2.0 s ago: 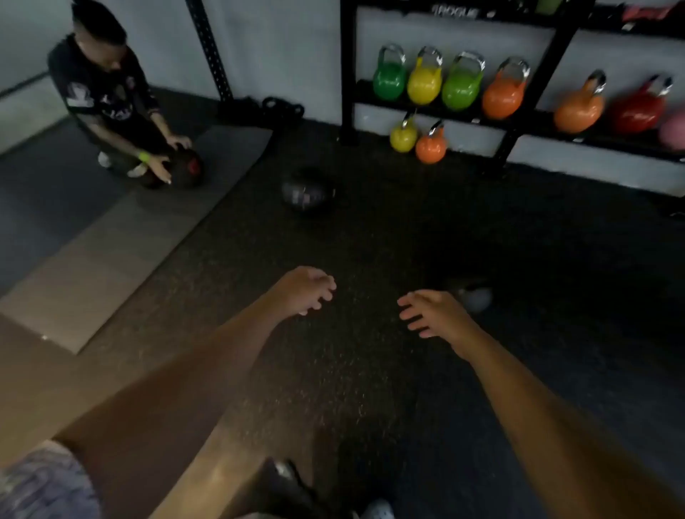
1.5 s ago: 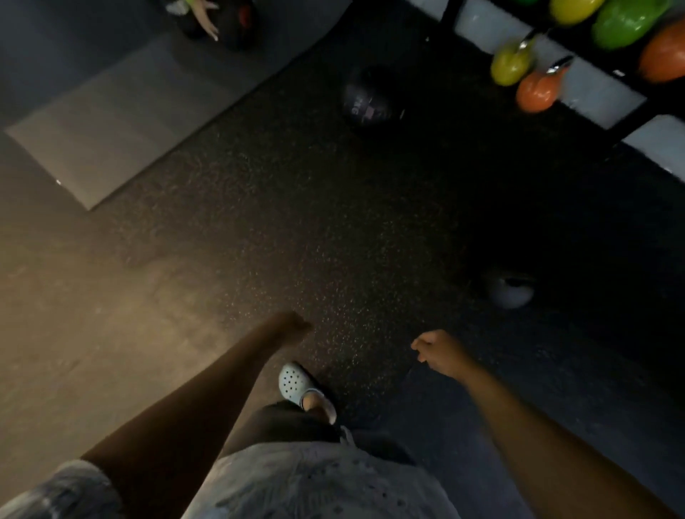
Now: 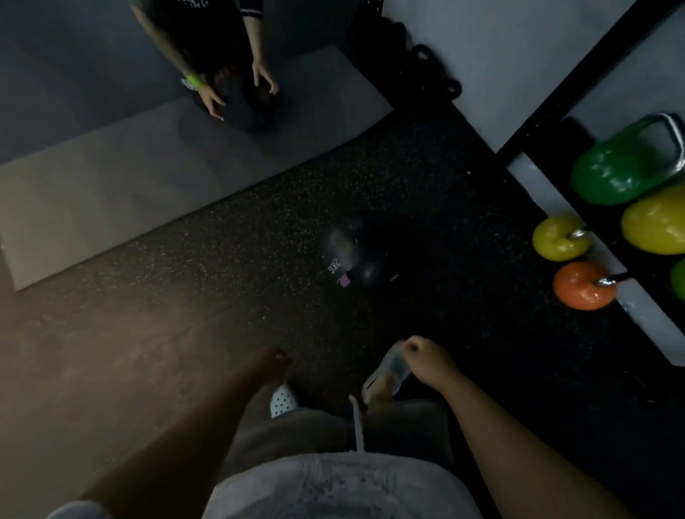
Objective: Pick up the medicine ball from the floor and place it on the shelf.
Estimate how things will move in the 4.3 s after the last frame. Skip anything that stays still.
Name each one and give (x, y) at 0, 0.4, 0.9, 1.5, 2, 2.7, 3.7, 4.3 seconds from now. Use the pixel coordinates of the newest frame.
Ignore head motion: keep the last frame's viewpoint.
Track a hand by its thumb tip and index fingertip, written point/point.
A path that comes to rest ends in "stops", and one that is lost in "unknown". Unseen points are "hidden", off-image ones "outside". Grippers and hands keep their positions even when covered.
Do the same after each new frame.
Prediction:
black 2 kg medicine ball: (360, 251) (360, 251) (359, 248) (477, 140) hidden hidden hidden hidden
left hand: (286, 357)/(283, 356) (339, 270)/(329, 274) (327, 239)/(322, 254) (441, 92)/(425, 114) unknown
right hand: (404, 345)/(400, 350) (411, 248)/(413, 256) (390, 221)/(393, 232) (556, 124)/(550, 143) unknown

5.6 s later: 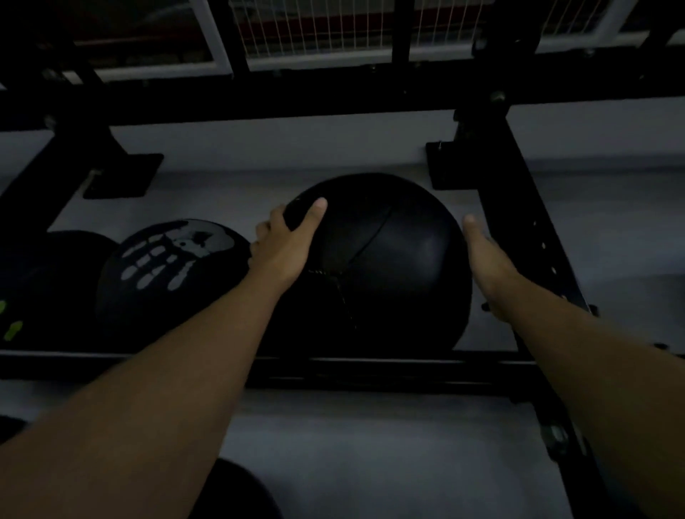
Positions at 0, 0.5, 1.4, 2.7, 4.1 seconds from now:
large black stitched medicine ball: (369, 268) (368, 270) (389, 210) outside outside
left hand: (319, 194)/(287, 202) (320, 202)/(290, 211) (265, 69)/(261, 145) outside (388, 506)/(342, 464)
right hand: (465, 215)/(459, 240) (462, 230)/(429, 247) (578, 101)/(524, 151) outside (554, 501)/(544, 461)

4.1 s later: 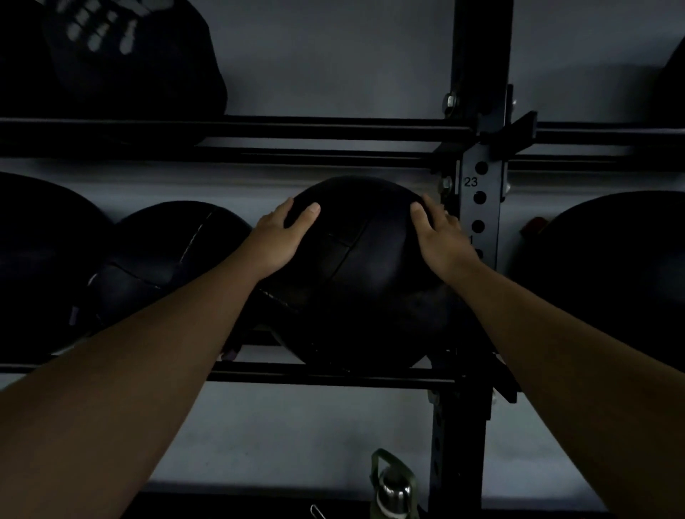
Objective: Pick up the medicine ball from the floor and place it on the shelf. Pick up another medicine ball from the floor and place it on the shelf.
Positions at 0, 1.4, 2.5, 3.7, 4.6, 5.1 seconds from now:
large black stitched medicine ball: (359, 275) hidden hidden hidden hidden outside
left hand: (315, 202)/(293, 195) outside unknown

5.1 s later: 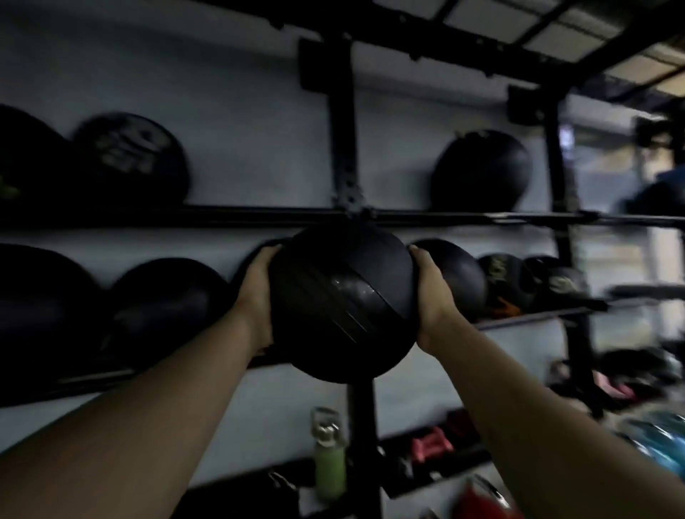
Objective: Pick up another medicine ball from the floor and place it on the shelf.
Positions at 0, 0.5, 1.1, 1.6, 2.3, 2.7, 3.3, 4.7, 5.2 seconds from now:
black 2 kg medicine ball: (169, 314) (169, 314) (169, 314) (169, 314) (169, 314) (169, 314) (169, 314) (179, 318) (187, 323)
large black stitched medicine ball: (253, 268) (253, 268) (253, 268) (253, 268) (253, 268) (253, 268) (283, 281) (302, 299) (302, 299)
small black 6 kg slam ball: (344, 302) (214, 197) (234, 162) (239, 169) (240, 182) stops
left hand: (285, 248)/(320, 260) (149, 144)/(169, 155) (184, 114)/(200, 127) (233, 122)/(231, 130) (220, 161)/(215, 159) (243, 229)/(226, 210) (268, 243)/(255, 246) (171, 252)/(158, 251) (156, 261)/(147, 261)
right hand: (407, 249)/(384, 261) (257, 163)/(233, 171) (272, 123)/(259, 130) (248, 133)/(252, 138) (246, 162)/(247, 151) (266, 232)/(265, 212) (301, 265)/(322, 254) (199, 289)/(206, 273) (164, 277)/(191, 265)

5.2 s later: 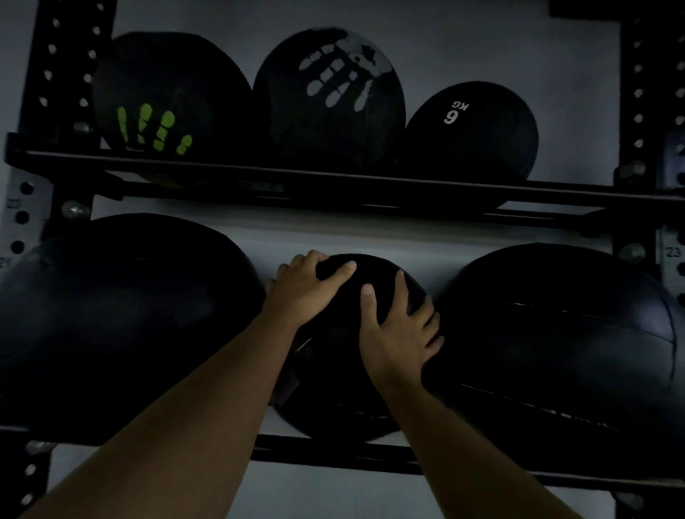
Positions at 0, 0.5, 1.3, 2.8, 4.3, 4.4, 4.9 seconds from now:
left hand: (353, 262)/(329, 259) (344, 250)/(316, 258) (335, 262)/(293, 261) (348, 263)/(317, 264) (56, 221)/(71, 209) (51, 234)/(82, 219) (63, 228)/(86, 221)
right hand: (366, 290)/(398, 273) (373, 280)/(393, 267) (383, 279)/(390, 262) (395, 290)/(394, 272) (98, 243)/(147, 221) (93, 243)/(146, 217) (101, 243)/(148, 219)

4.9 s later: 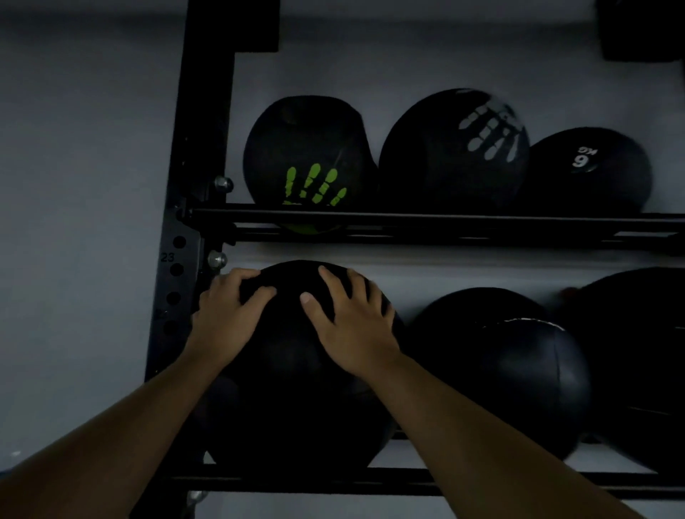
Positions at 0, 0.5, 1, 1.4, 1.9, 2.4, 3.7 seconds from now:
small black 6 kg slam ball: (589, 180) (589, 180) (589, 180) (584, 181) (583, 182) (568, 169) (568, 169)
left hand: (274, 283)/(265, 273) (442, 149)/(429, 139) (605, 127)/(588, 125) (600, 127)/(580, 124) (598, 134)/(571, 127) (439, 68)/(410, 63) (281, 88)/(270, 55)
right hand: (307, 295)/(322, 267) (545, 138)/(540, 133) outside/(678, 122) (630, 126)/(626, 130) (625, 127)/(615, 126) (516, 80)/(501, 76) (304, 110)/(314, 88)

